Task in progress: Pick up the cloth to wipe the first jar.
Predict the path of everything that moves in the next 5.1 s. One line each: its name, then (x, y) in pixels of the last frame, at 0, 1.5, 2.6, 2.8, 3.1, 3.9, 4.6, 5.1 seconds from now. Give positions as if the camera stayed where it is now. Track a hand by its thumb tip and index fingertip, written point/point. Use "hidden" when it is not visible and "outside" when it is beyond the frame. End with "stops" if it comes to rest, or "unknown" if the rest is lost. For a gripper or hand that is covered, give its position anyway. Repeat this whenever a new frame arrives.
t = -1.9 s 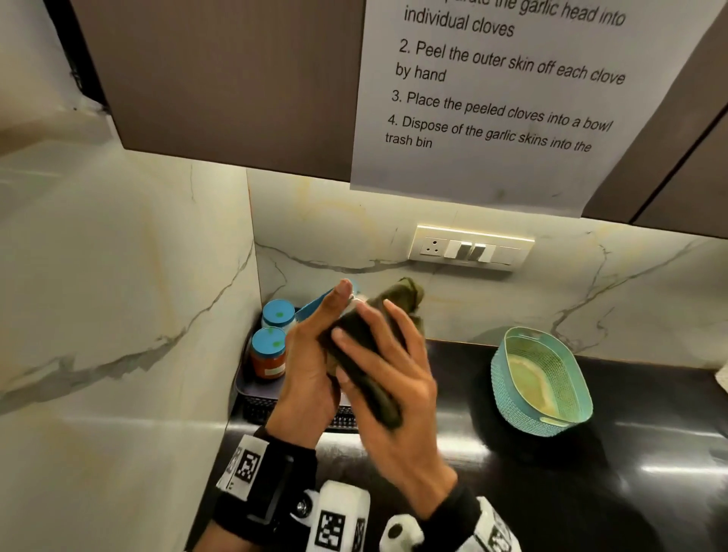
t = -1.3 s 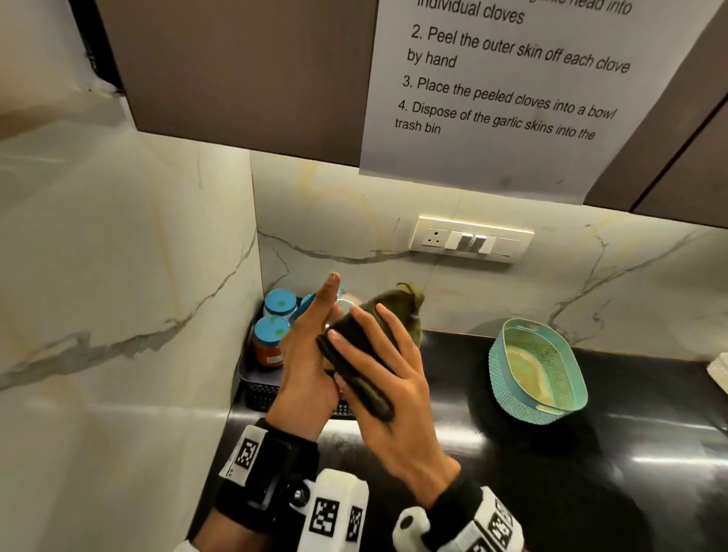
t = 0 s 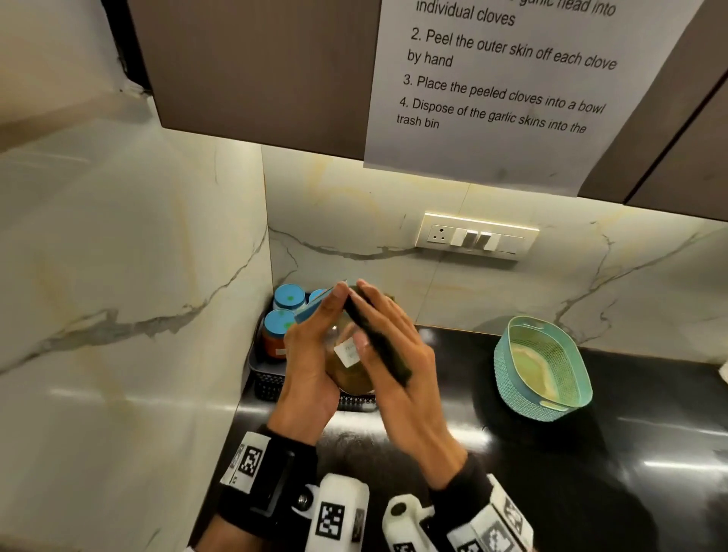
dark green cloth: (381, 341) (389, 373) (419, 377) (444, 329) (438, 331) (446, 316) (437, 288) (416, 309)
blue-lidded jar of brown powder: (345, 347) (397, 304) (416, 322) (400, 319) (397, 320) (404, 321) (403, 324) (366, 309)
left hand: (350, 291)/(352, 290) (408, 283)/(375, 272) (408, 288)/(385, 276) (425, 298)/(404, 296) (416, 280)/(401, 287) (419, 291)/(402, 285) (407, 293)/(398, 288) (366, 263)/(359, 276)
right hand: (361, 332)/(359, 291) (432, 296)/(391, 294) (450, 308)/(428, 304) (425, 321)/(431, 293) (417, 327)/(419, 287) (402, 332)/(413, 285) (413, 284)/(407, 263) (401, 307)/(394, 274)

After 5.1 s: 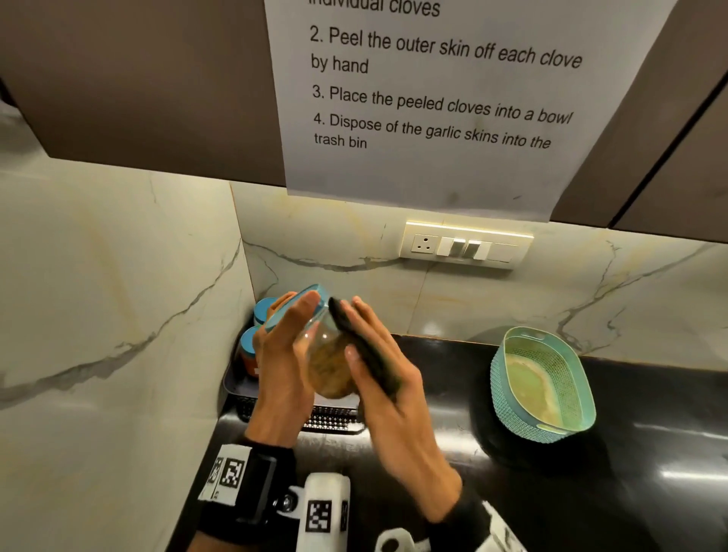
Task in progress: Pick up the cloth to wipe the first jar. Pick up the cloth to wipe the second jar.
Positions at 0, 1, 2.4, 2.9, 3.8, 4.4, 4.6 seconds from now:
dark green cloth: (367, 353) (377, 361) (404, 360) (369, 406) (497, 406) (530, 409) (508, 399)
blue-lidded jar of brown powder: (322, 345) (346, 353) (349, 335) (356, 328) (451, 366) (455, 339) (451, 340)
left hand: (315, 297)/(320, 304) (351, 298)/(348, 313) (372, 333)/(337, 297) (391, 330)/(352, 286) (477, 374)/(447, 344) (466, 347)/(444, 317) (438, 341)/(428, 345)
right hand: (349, 351)/(342, 311) (332, 377)/(367, 319) (420, 323)/(387, 313) (402, 346)/(360, 338) (536, 371)/(513, 367) (545, 377)/(539, 373) (522, 368)/(514, 363)

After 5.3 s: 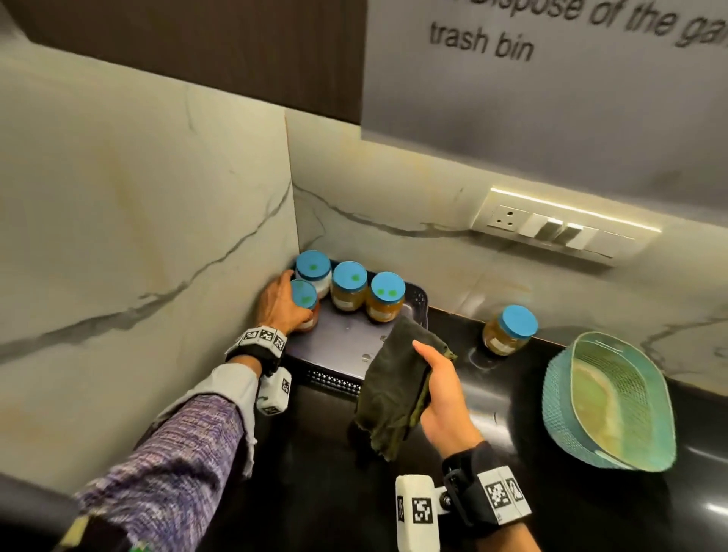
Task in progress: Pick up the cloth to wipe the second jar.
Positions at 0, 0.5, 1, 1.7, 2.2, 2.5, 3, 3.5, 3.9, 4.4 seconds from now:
dark green cloth: (396, 384) (399, 394) (369, 451) (361, 483) (375, 462) (341, 485) (352, 488) (343, 459) (364, 457) (347, 478)
blue-lidded jar of red-orange powder: (303, 304) (363, 412) (361, 451) (359, 448) (363, 451) hidden hidden hidden (367, 445) hidden
left hand: (316, 310)/(293, 274) (377, 441)/(352, 374) (377, 476)/(373, 423) (375, 457)/(371, 426) (376, 464)/(373, 427) unknown
right hand: (411, 345)/(402, 344) (398, 392)/(396, 369) (363, 464)/(356, 445) (363, 437)/(370, 433) (376, 458)/(376, 449) (345, 429)/(351, 422) (317, 476)/(322, 459) (359, 405)/(371, 403) (361, 451)/(371, 453) (334, 409)/(343, 413)

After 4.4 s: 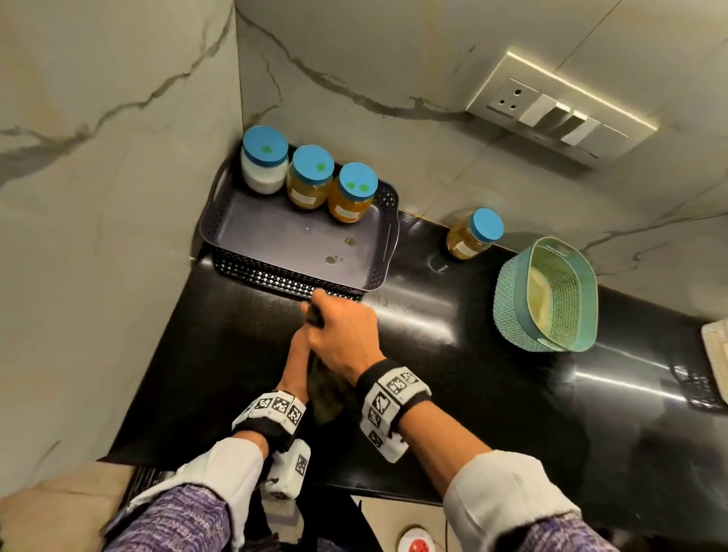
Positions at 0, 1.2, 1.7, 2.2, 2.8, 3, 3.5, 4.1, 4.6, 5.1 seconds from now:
dark green cloth: (325, 378) (412, 283) (399, 271) (408, 275) (514, 317) (508, 321) (462, 297) (526, 308) (463, 286) (482, 301)
blue-lidded jar of red-orange powder: hidden (359, 254) (340, 247) (358, 240) (427, 269) (420, 266) (379, 268) (421, 278) (376, 264) (405, 283)
left hand: (325, 324)/(342, 335) (393, 252)/(381, 233) (377, 227)/(373, 200) (401, 203)/(385, 197) (512, 259)/(472, 187) (505, 251)/(466, 184) (434, 208)/(400, 185) (512, 245)/(445, 177) (451, 191)/(406, 178) (475, 229)/(416, 197)
right hand: (307, 313)/(318, 316) (417, 237)/(408, 202) (385, 240)/(381, 188) (349, 271)/(419, 186) (377, 324)/(500, 212) (383, 316)/(520, 203) (354, 307)/(432, 190) (432, 320)/(475, 182) (346, 298)/(433, 168) (384, 309)/(448, 205)

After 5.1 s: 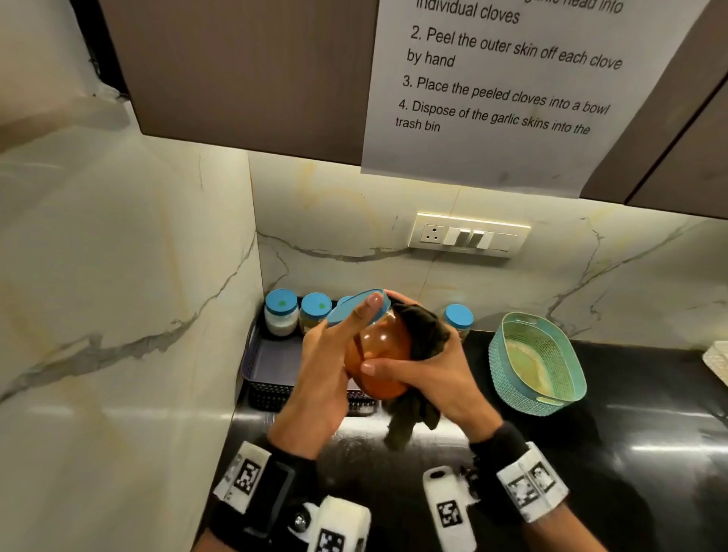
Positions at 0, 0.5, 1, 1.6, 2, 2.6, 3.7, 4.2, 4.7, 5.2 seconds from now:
dark green cloth: (422, 347) (394, 361) (380, 354) (444, 335) (383, 360) (387, 340) (392, 340) (401, 341) (388, 344) (374, 350)
blue-lidded jar of red-orange powder: (374, 345) (356, 336) (345, 341) (390, 321) (354, 335) (350, 335) (354, 330) (362, 331) (354, 320) (344, 327)
left hand: (384, 305)/(374, 303) (378, 296)/(376, 294) (358, 286)/(353, 296) (376, 300)/(362, 289) (380, 311)/(390, 295) (361, 292)/(362, 288) (387, 286)/(387, 286) (379, 284)/(368, 287) (381, 279)/(383, 272) (358, 269)/(364, 275)
right hand: (370, 366)/(388, 302) (358, 361)/(383, 300) (365, 352)/(358, 298) (391, 349)/(410, 279) (343, 371)/(379, 294) (344, 358)/(363, 281) (351, 355)/(376, 275) (354, 358)/(386, 280) (345, 352)/(383, 270) (338, 360)/(366, 279)

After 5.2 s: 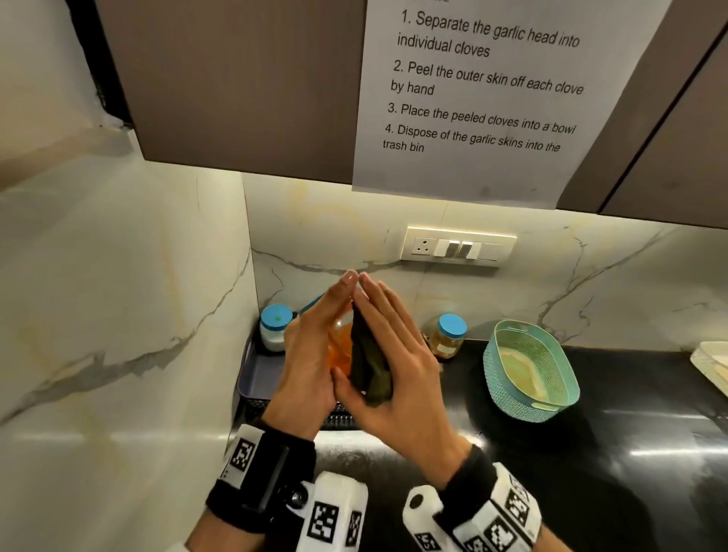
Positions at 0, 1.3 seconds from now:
dark green cloth: (370, 360) (392, 385)
blue-lidded jar of red-orange powder: (340, 338) (357, 316)
left hand: (353, 281)/(358, 288) (385, 306)/(336, 271)
right hand: (336, 371)/(360, 291) (435, 317)/(404, 298)

